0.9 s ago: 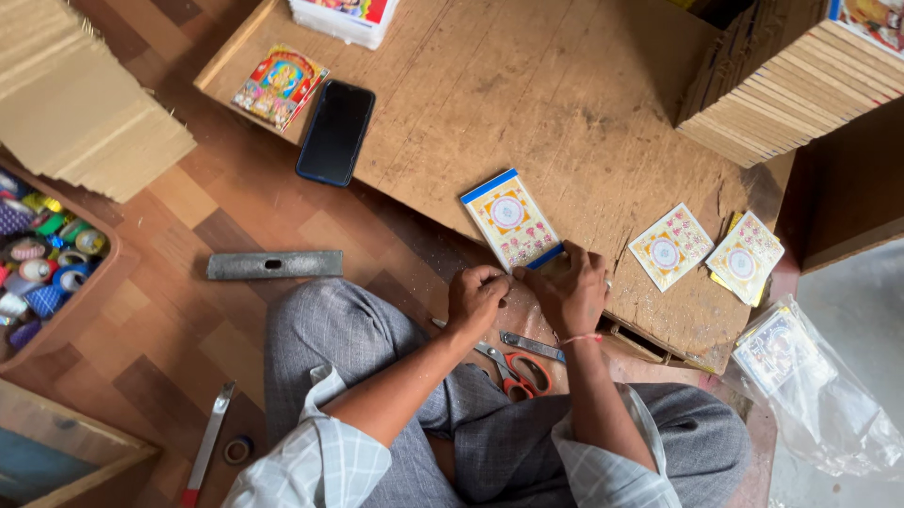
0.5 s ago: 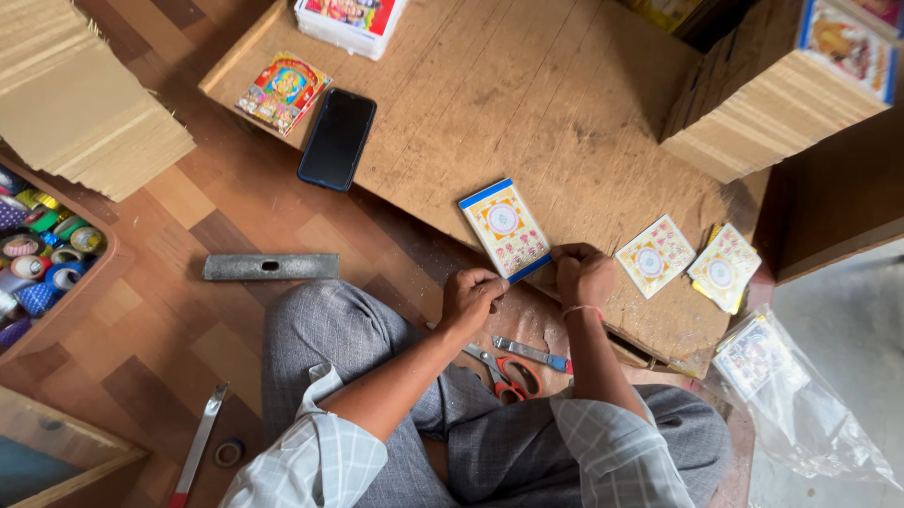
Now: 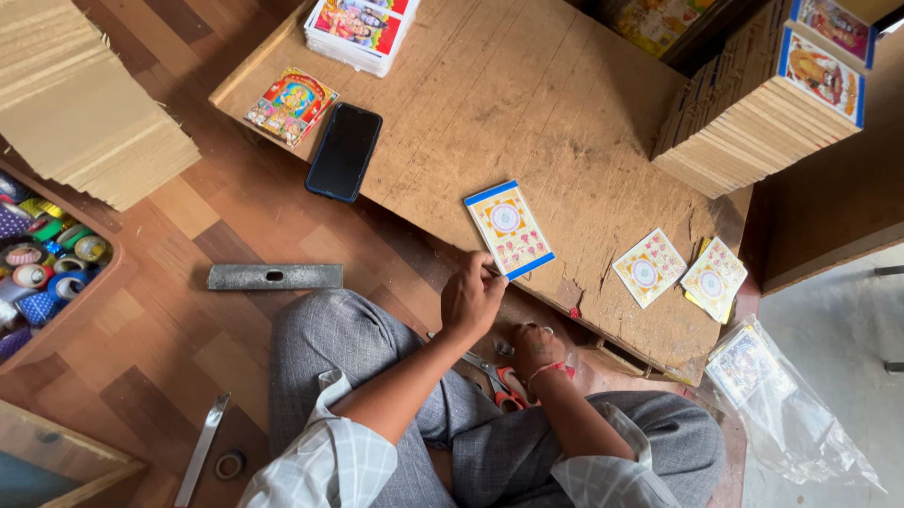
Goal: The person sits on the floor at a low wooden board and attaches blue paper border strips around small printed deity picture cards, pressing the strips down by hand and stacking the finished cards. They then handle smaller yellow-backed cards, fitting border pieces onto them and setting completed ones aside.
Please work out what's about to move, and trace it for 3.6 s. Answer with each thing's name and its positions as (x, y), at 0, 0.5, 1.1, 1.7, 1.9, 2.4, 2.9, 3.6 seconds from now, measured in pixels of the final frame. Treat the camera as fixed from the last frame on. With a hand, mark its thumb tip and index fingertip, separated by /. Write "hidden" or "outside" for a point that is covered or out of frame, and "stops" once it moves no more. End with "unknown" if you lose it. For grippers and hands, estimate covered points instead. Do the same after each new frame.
printed card with blue border strips: (508, 230) (518, 228) (520, 227) (522, 227) (522, 227) (514, 227) (560, 161) (557, 157)
blue and red utility knife: (528, 357) (535, 340) (510, 295) (507, 323) (505, 332) (502, 359) stops
left hand: (504, 276)/(491, 260) (502, 272)/(504, 253) (496, 271)/(505, 252) (496, 272)/(506, 254) (494, 270)/(506, 253) (491, 269)/(501, 252) (483, 254)/(483, 245) (363, 178)/(357, 171)
right hand: (502, 359)/(515, 343) (532, 320)/(533, 304) (516, 301)/(512, 271) (513, 303)/(503, 274) (513, 332)/(511, 309) (505, 274)/(534, 252) (531, 207)/(575, 184) (542, 270)/(546, 252)

